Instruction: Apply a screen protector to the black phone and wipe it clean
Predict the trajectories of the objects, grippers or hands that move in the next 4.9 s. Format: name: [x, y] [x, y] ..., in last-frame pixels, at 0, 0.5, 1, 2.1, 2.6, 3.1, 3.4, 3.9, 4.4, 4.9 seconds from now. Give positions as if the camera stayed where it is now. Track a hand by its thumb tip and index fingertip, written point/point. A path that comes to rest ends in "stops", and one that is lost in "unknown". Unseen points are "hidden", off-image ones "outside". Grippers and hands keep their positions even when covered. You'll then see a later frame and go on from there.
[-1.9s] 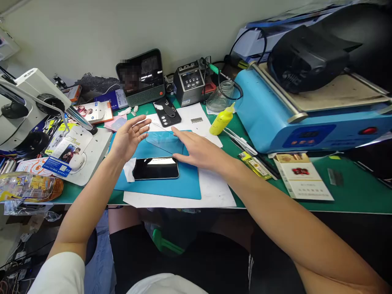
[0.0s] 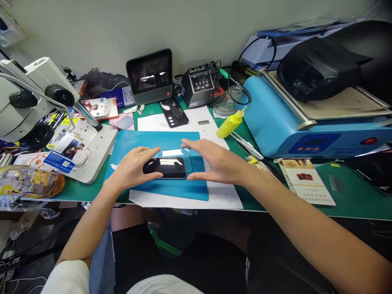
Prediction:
clear glass screen protector: [172, 163] [174, 166] [165, 167] [164, 171] stops
left hand: [161, 175]/[163, 148] [164, 176]/[167, 152] [146, 182]/[146, 153] [145, 179]/[147, 159] stops
right hand: [187, 177]/[178, 140] [185, 174]/[181, 143] [182, 175]/[176, 149] [182, 179]/[175, 156] stops

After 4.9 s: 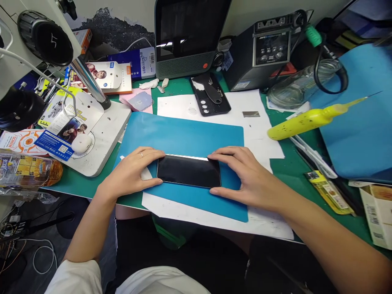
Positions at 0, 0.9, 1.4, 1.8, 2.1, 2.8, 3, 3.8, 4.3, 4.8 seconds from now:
white cleaning wipe: [146, 173] [146, 173] [146, 173] [146, 173] [139, 168] [154, 163] [154, 163] [156, 163] [169, 164] [204, 163]
left hand: [162, 179]/[169, 156] [162, 179]/[168, 155] [162, 179]/[168, 155] [159, 179]/[163, 152] [136, 178]/[138, 169] [153, 169]/[155, 169] [154, 170]/[155, 167] [156, 172]/[159, 167] [165, 172]/[173, 169] [196, 176]/[208, 169]
right hand: [208, 187]/[204, 157] [209, 188]/[206, 157] [210, 188]/[206, 157] [227, 175]/[216, 153] [220, 149]/[209, 140] [212, 149]/[200, 143] [212, 149]/[200, 143] [213, 149]/[199, 142] [216, 158]/[199, 144] [219, 189]/[199, 150]

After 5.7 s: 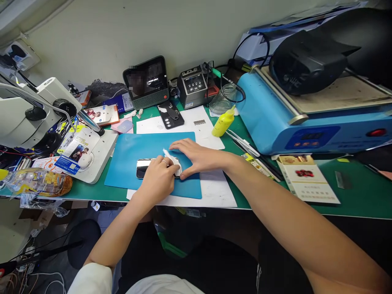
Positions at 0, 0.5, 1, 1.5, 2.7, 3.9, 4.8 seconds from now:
white cleaning wipe: [174, 163] [175, 160] [171, 157] [163, 159] [138, 169] [140, 167] [143, 164]
left hand: [169, 171]/[177, 170] [171, 166]/[178, 167] [168, 166]/[174, 167] [161, 169]/[170, 165] [133, 178]/[143, 170] [137, 174]/[143, 168] [142, 171]/[145, 169]

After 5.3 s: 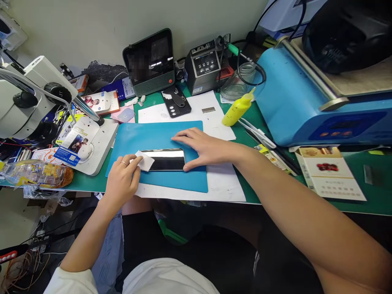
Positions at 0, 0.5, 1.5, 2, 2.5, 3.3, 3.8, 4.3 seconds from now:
white cleaning wipe: [145, 161] [148, 161] [150, 161] [148, 160] [144, 158] [141, 154] [156, 162] [178, 157]
left hand: [138, 165]/[143, 157] [154, 175]/[154, 160] [150, 174]/[151, 158] [147, 174]/[148, 158] [142, 169]/[143, 156] [139, 166]/[144, 152] [161, 181]/[164, 160] [189, 177]/[186, 154]
right hand: [183, 172]/[168, 139] [182, 171]/[168, 139] [181, 171]/[167, 140] [181, 171]/[168, 140] [180, 172]/[168, 141] [181, 172]/[168, 140] [181, 170]/[167, 139] [186, 143]/[169, 138]

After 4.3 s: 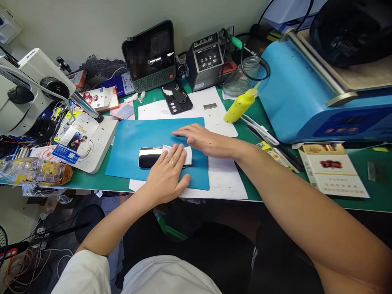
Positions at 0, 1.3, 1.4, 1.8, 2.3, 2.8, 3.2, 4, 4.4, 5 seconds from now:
white cleaning wipe: [178, 154] [132, 154] [132, 154] [131, 156] [151, 156] [156, 159] [156, 163] [156, 159] [148, 160] [158, 159]
left hand: [189, 175]/[187, 151] [147, 169]/[148, 153] [145, 169]/[146, 151] [147, 167]/[143, 145] [161, 172]/[158, 157] [166, 171]/[157, 153] [165, 179]/[158, 159] [161, 171]/[155, 166] [152, 171]/[146, 165] [174, 173]/[160, 165]
right hand: [187, 140]/[169, 135] [175, 173]/[162, 144] [172, 176]/[161, 146] [170, 169]/[160, 145] [174, 152]/[166, 135] [175, 152]/[167, 137] [174, 153]/[165, 137] [175, 155]/[165, 139] stops

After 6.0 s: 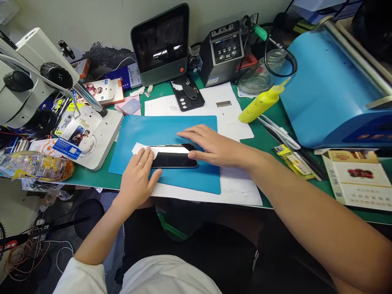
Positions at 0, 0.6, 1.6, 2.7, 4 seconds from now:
right hand: [185, 156]/[174, 136] [183, 162]/[174, 137] [153, 147]/[148, 151] [152, 147]/[148, 151] [150, 144]/[148, 152]

